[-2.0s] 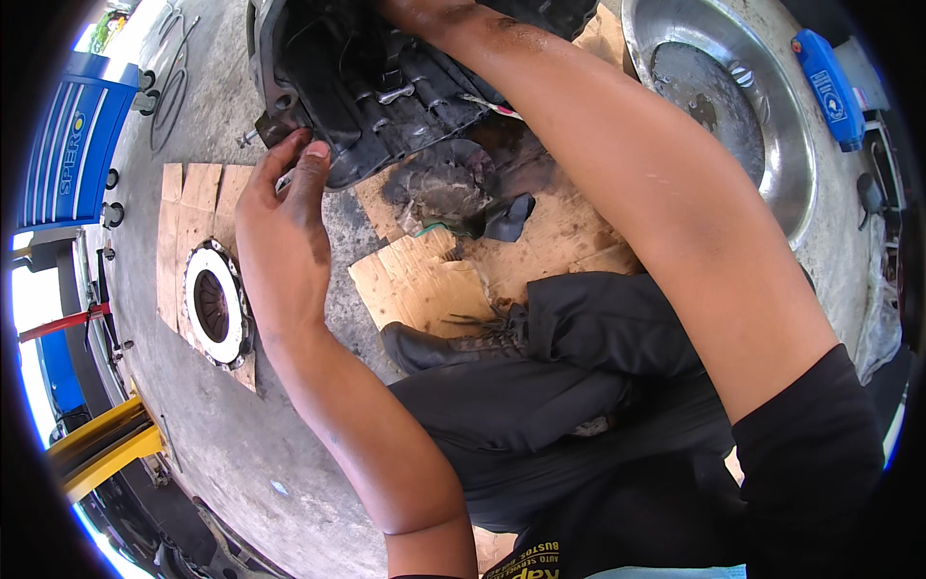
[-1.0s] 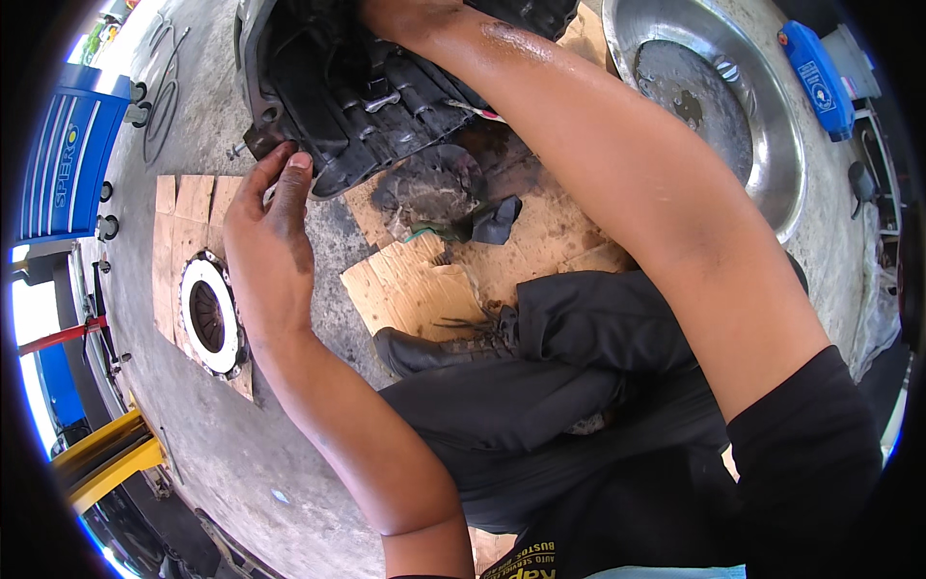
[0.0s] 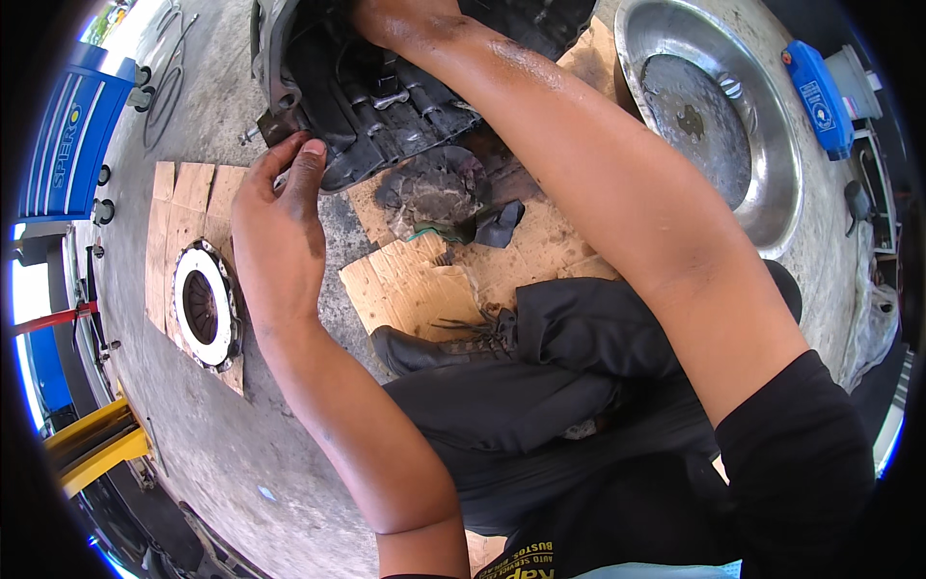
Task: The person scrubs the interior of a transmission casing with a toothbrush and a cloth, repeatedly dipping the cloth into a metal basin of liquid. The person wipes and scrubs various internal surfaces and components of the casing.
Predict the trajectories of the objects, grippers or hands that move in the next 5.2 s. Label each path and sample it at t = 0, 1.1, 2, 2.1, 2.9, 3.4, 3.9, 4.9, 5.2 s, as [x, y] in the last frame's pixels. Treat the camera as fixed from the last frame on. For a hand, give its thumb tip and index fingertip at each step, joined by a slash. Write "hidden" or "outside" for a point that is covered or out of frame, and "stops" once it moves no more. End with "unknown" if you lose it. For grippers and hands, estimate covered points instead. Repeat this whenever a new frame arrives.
dark wiping cloth: hidden [395, 121] [340, 60] [342, 59] [295, 46] [332, 58] [368, 31] hidden hidden
left hand: [316, 142]/[299, 149] [396, 139]/[361, 139] [340, 62]/[323, 46] [340, 60]/[321, 45] [310, 53]/[279, 56] [340, 78]/[314, 60] [379, 128]/[335, 105] [285, 134]/[298, 119] [279, 138]/[291, 124]
right hand: outside [443, 150]/[418, 118] [450, 188]/[437, 179] [450, 190]/[436, 180] [439, 182]/[433, 178] [426, 176]/[429, 177] outside outside outside

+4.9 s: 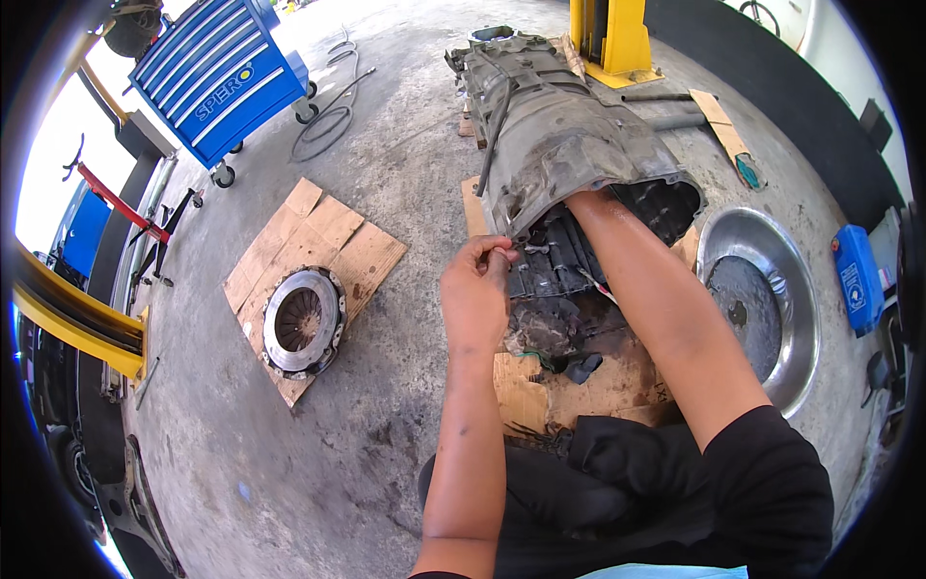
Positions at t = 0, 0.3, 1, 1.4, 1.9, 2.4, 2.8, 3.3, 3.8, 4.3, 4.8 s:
right hand: [512, 133]/[515, 100] [498, 127]/[505, 94] [506, 126]/[513, 99] [576, 157]/[578, 133] [588, 178]/[587, 168] [588, 149]/[587, 141] [580, 126]/[580, 119] [570, 125]/[572, 118] [548, 163]/[551, 156] [518, 147]/[521, 143] [505, 149]/[513, 139]

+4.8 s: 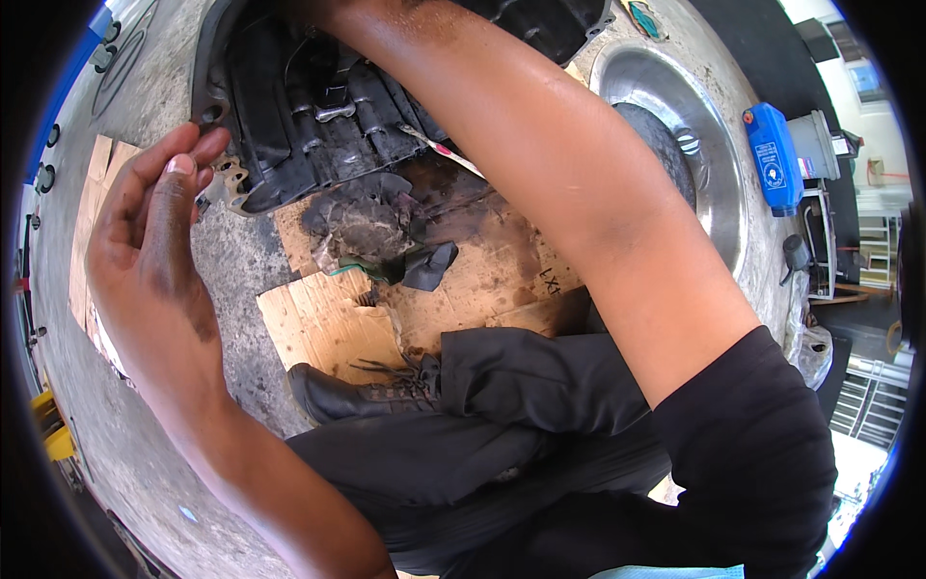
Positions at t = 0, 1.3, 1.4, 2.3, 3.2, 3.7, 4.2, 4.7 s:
left hand: [190, 145]/[188, 130] [185, 151]/[190, 131] [190, 153]/[190, 136] [203, 142]/[197, 135] [225, 140]/[208, 129] [224, 126]/[204, 126] stops

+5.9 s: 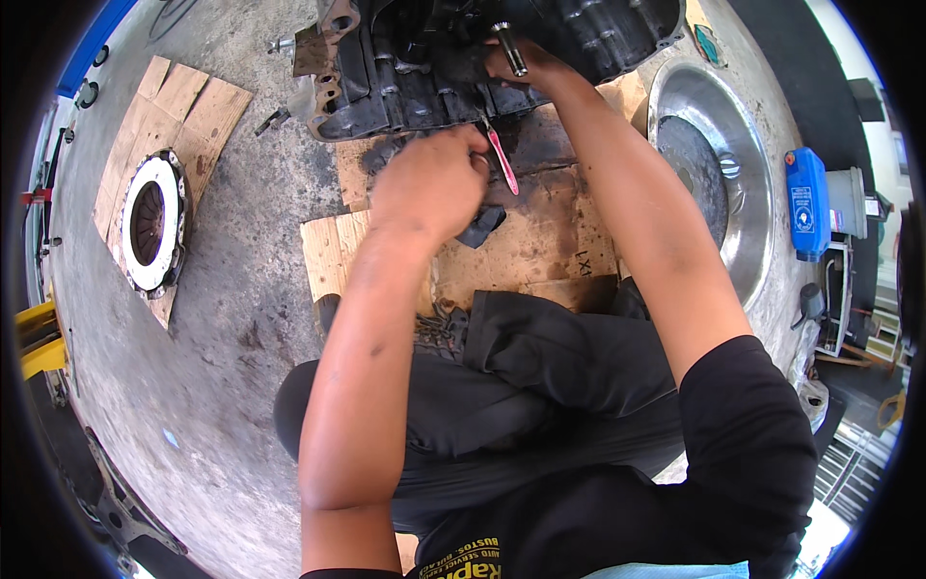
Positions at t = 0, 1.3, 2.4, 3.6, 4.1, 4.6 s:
pink and white toothbrush: [499, 152] [443, 184] [437, 188] [424, 202] stops
dark wiping cloth: [460, 64] [463, 53] [471, 55] [474, 72] [446, 63] [413, 60]
left hand: [474, 162]/[474, 150] [422, 182]/[407, 154] [407, 196]/[388, 159] [371, 176]/[362, 148] [361, 141]/[343, 110] [349, 143]/[331, 116]
right hand: [487, 67]/[488, 68] [470, 55]/[468, 47] [490, 57]/[494, 38] [491, 106]/[480, 73] [448, 70]/[452, 56] [424, 69]/[435, 51]

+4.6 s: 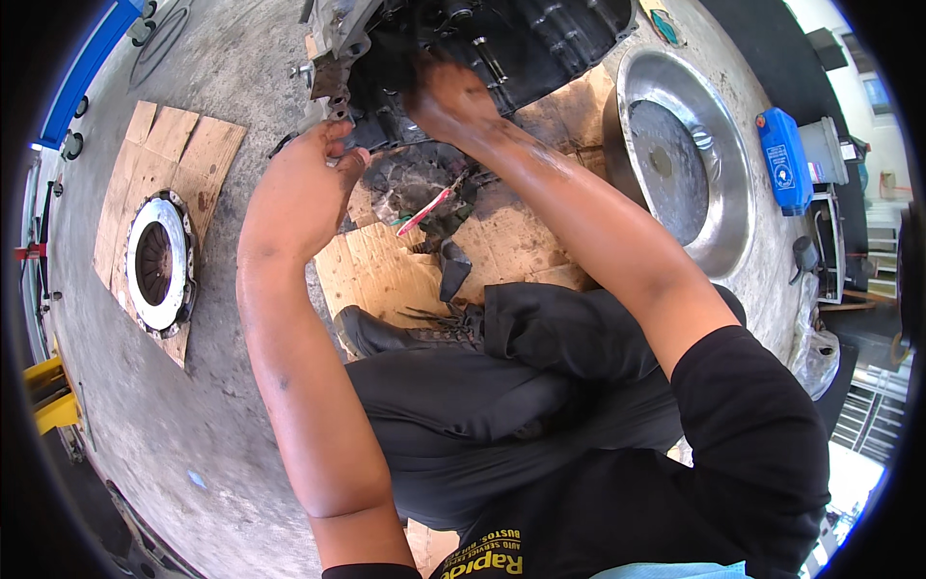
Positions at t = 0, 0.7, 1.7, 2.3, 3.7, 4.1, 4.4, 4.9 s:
dark wiping cloth: [399, 81] [395, 136] [448, 89] [381, 81] hidden [355, 70] [370, 101] [347, 137]
left hand: [360, 157]/[337, 136] [359, 147]/[331, 134] [341, 146]/[325, 146] [332, 147]/[318, 147] [304, 116]/[296, 111] [293, 133]/[292, 125] [297, 137]/[296, 129] [296, 140]/[301, 130]
right hand: [411, 88]/[418, 71] [423, 155]/[397, 139] [457, 82]/[452, 51] [403, 114]/[405, 97] [350, 65]/[351, 59] [354, 77]/[347, 66] [391, 149]/[361, 113] [370, 151]/[344, 135]

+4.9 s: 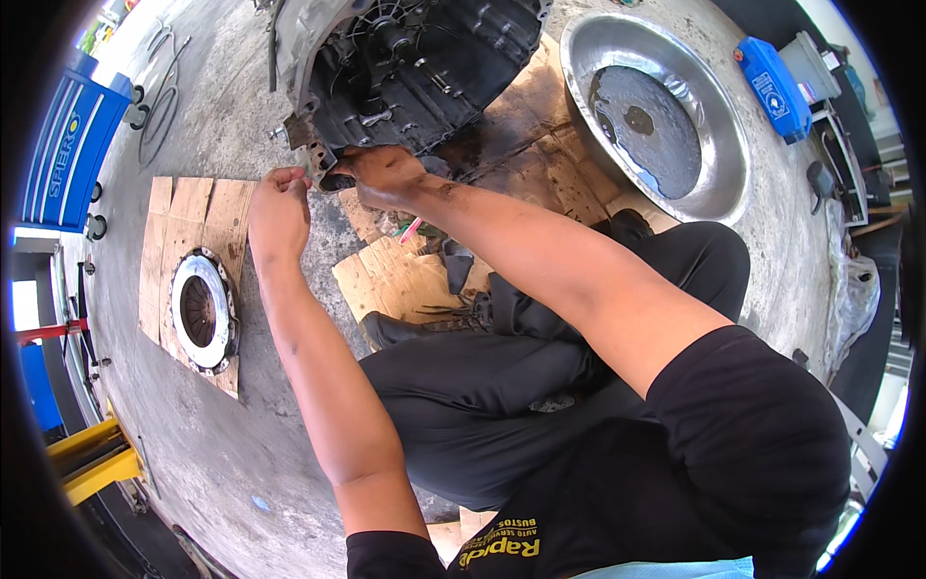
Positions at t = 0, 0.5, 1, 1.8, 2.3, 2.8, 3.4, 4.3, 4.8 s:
dark wiping cloth: [340, 171] [444, 119] [464, 102] [409, 136] [374, 151] [344, 166] [347, 130] [418, 19] [502, 13]
left hand: [295, 183]/[298, 174] [310, 187]/[307, 186] [335, 207]/[333, 209] [336, 197]/[328, 195] [310, 185]/[285, 173] [316, 200]/[309, 174] [307, 190]/[295, 162] [317, 177]/[307, 158] [319, 179]/[306, 155]
right hand: [361, 178]/[337, 170] [470, 149]/[453, 117] [475, 123]/[475, 105] [429, 167]/[420, 128] [327, 114]/[327, 96] [362, 182]/[345, 153] [345, 109]/[341, 103] [462, 31]/[434, 11] [502, 39]/[499, 25]

